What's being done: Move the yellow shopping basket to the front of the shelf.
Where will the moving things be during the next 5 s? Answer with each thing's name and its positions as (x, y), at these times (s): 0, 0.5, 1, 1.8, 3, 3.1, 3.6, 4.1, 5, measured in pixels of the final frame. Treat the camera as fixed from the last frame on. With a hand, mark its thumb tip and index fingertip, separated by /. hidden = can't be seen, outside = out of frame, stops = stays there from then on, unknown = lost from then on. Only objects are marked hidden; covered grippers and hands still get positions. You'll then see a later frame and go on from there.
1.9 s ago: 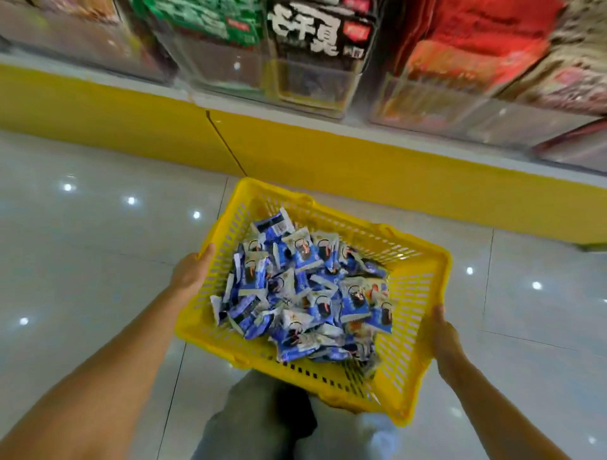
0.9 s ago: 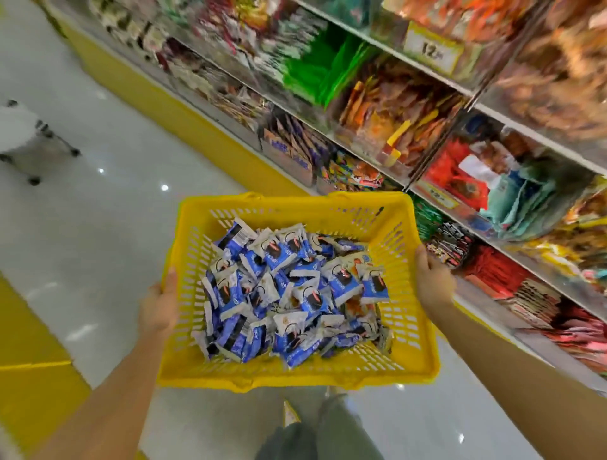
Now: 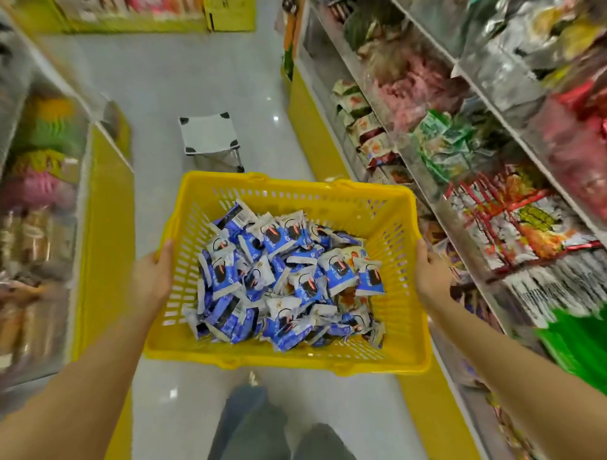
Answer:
yellow shopping basket: (292, 273) (271, 139) (241, 74) (230, 19) (260, 38) (263, 39) (261, 60) (264, 98) (265, 116)
left hand: (168, 238)/(172, 270) (172, 118)/(171, 141) (158, 59)/(158, 78) outside/(169, 16) (240, 9)/(233, 23) (244, 12)/(238, 26) (253, 37)/(245, 48) (257, 74)/(251, 82) (258, 90)/(258, 90)
right hand: (420, 239)/(408, 252) (368, 110)/(367, 132) (318, 46)/(316, 68) (293, 12)/(289, 22) (307, 57)/(297, 65) (307, 59)/(297, 64) (292, 79)/(282, 84) (291, 117)/(284, 124) (292, 137)/(290, 143)

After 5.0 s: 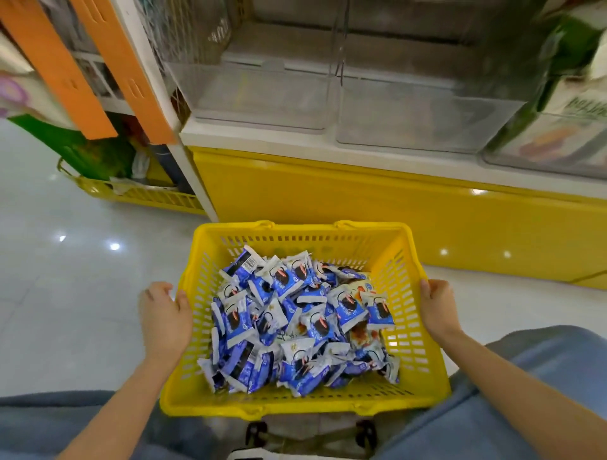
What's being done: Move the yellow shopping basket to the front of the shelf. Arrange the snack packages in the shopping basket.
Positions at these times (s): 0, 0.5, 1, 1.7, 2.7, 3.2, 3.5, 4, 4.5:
blue and white snack packet: hidden (260, 355) (262, 328) (253, 326) (249, 324) (197, 308) (194, 309) (214, 305) (220, 303)
blue and white snack packet: (311, 377) (314, 372) (310, 373) (269, 352) (272, 341) (223, 312) (221, 310) (240, 312) (245, 311)
blue and white snack packet: hidden hidden hidden hidden hidden (280, 313) (281, 310) (330, 271) (329, 268)
left hand: (179, 292)/(172, 290) (281, 361)/(267, 342) (263, 315)/(258, 316) (273, 323)/(263, 308) (265, 320)/(242, 311) (221, 306)/(208, 287) (220, 305)/(206, 287) (241, 304)/(223, 286) (248, 304)/(225, 285)
right hand: (421, 278)/(419, 290) (316, 383)/(307, 349) (306, 385)/(298, 357) (277, 322)/(273, 328) (267, 325)/(272, 323) (266, 316)/(293, 298) (271, 320)/(285, 304) (334, 268)/(353, 253) (298, 338)/(315, 321)

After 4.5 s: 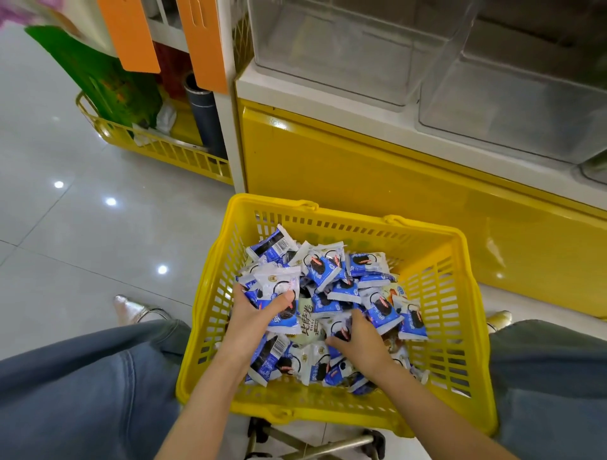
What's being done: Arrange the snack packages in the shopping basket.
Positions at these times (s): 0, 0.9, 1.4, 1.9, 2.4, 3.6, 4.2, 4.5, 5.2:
blue and white snack packet: (256, 287) (350, 252) hidden hidden hidden hidden hidden hidden hidden
blue and white snack packet: (281, 300) (368, 253) hidden hidden hidden hidden hidden hidden hidden
blue and white snack packet: (340, 332) (404, 264) (398, 270) (398, 270) (398, 270) hidden hidden hidden hidden
blue and white snack packet: hidden (268, 293) (259, 304) (286, 298) (312, 309) (375, 272) (419, 269) (415, 271) (415, 271)
blue and white snack packet: hidden hidden hidden (248, 309) (270, 307) (329, 273) (369, 257) (364, 257) hidden
left hand: (296, 295)/(258, 267) (347, 233)/(339, 221) (212, 272)/(212, 285) (209, 284)/(201, 278) (257, 285)/(261, 281) (342, 266)/(327, 268) (399, 266)/(386, 238) (236, 262)/(227, 242) (213, 274)/(211, 271)
right hand: (325, 335)/(343, 320) (403, 256)/(404, 243) (246, 301)/(279, 278) (281, 299)/(289, 298) (311, 299)/(306, 288) (368, 261)/(390, 254) (422, 259)/(431, 243) (303, 285)/(299, 269) (267, 322)/(273, 308)

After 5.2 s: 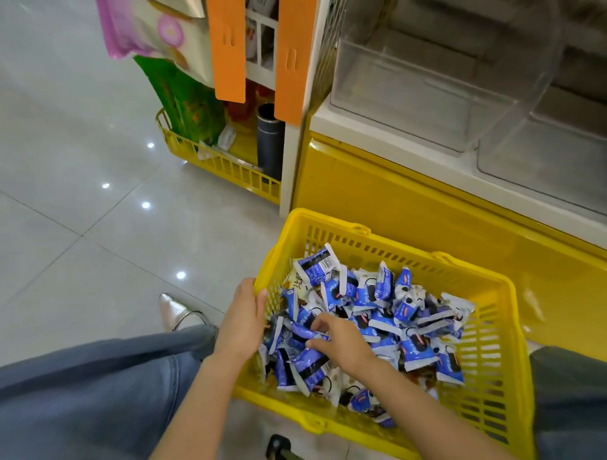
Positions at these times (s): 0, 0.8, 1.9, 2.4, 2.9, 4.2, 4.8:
blue and white snack packet: (308, 332) (315, 318) (269, 302) (256, 297) (263, 299) hidden hidden
blue and white snack packet: hidden (351, 300) (250, 280) (238, 278) (245, 280) (407, 290) (407, 290)
blue and white snack packet: hidden hidden (308, 319) (313, 328) (294, 310) hidden hidden
left hand: (265, 285)/(261, 282) (320, 312)/(314, 304) (278, 278)/(263, 271) (267, 273)/(251, 268) (274, 277)/(255, 268) (256, 291)/(252, 282) (252, 300)/(251, 290)
right hand: (306, 339)/(311, 327) (371, 295)/(369, 291) (306, 315)/(316, 294) (306, 320)/(315, 311) (293, 303)/(299, 298) (302, 342)/(302, 318) (300, 367)/(297, 345)

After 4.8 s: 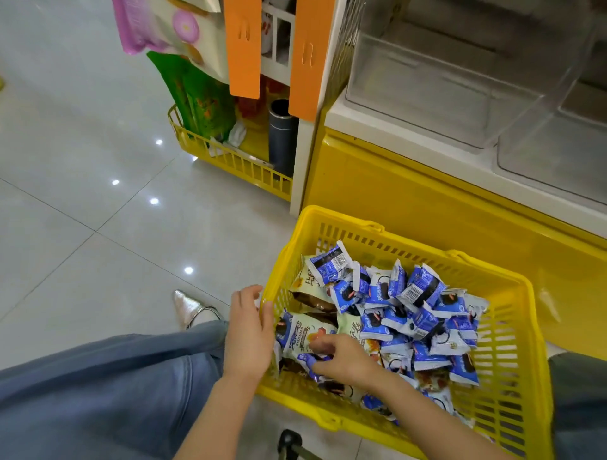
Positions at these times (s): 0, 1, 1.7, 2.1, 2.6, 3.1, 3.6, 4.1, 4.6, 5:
blue and white snack packet: (315, 365) (251, 303) (346, 302) (440, 281) hidden hidden hidden hidden hidden hidden
blue and white snack packet: (283, 330) (284, 331) (414, 313) (479, 304) stops
blue and white snack packet: (329, 264) (329, 264) (329, 264) (329, 264) (329, 264) (318, 263) (326, 278) (301, 282) (311, 279) (329, 282)
left hand: (266, 296)/(265, 287) (252, 285)/(249, 281) (356, 298)/(343, 282) (463, 291)/(451, 274) (327, 256)/(323, 239) (287, 263)/(282, 268) (326, 302)/(322, 266) (313, 281)/(312, 270) (321, 279)/(315, 266) (347, 279)/(331, 281)
right hand: (313, 364)/(310, 342) (268, 343)/(287, 321) (428, 301)/(441, 275) (482, 309)/(493, 291) (398, 267)/(397, 248) (323, 264)/(341, 247) (320, 300)/(316, 290) (341, 294)/(339, 264) (334, 294)/(340, 274) (347, 286)/(357, 304)

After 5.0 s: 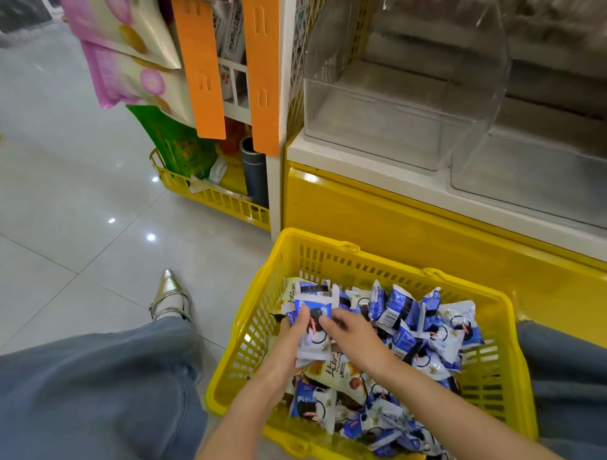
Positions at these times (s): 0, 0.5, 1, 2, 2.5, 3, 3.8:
blue and white snack packet: (299, 311) (273, 315) (288, 289) hidden hidden hidden hidden
blue and white snack packet: (314, 328) (288, 325) (303, 299) (450, 328) stops
blue and white snack packet: (315, 290) (312, 293) (319, 278) hidden hidden hidden hidden
blue and white snack packet: (313, 404) (313, 404) (313, 404) (313, 404) (313, 404) (338, 349) (325, 339)
blue and white snack packet: hidden hidden hidden (377, 424) (370, 426) (380, 371) (334, 372)
left hand: (313, 308)/(305, 310) (297, 312)/(285, 306) (313, 288)/(304, 277) (332, 330)/(329, 315) (327, 415)/(312, 370) (336, 352)/(337, 343) (343, 353)/(328, 339)
right hand: (317, 314)/(328, 333) (316, 300)/(317, 278) (313, 288)/(321, 270) (390, 352)/(381, 336) (376, 433)/(362, 406) (377, 366)/(373, 355) (370, 408)/(371, 403)

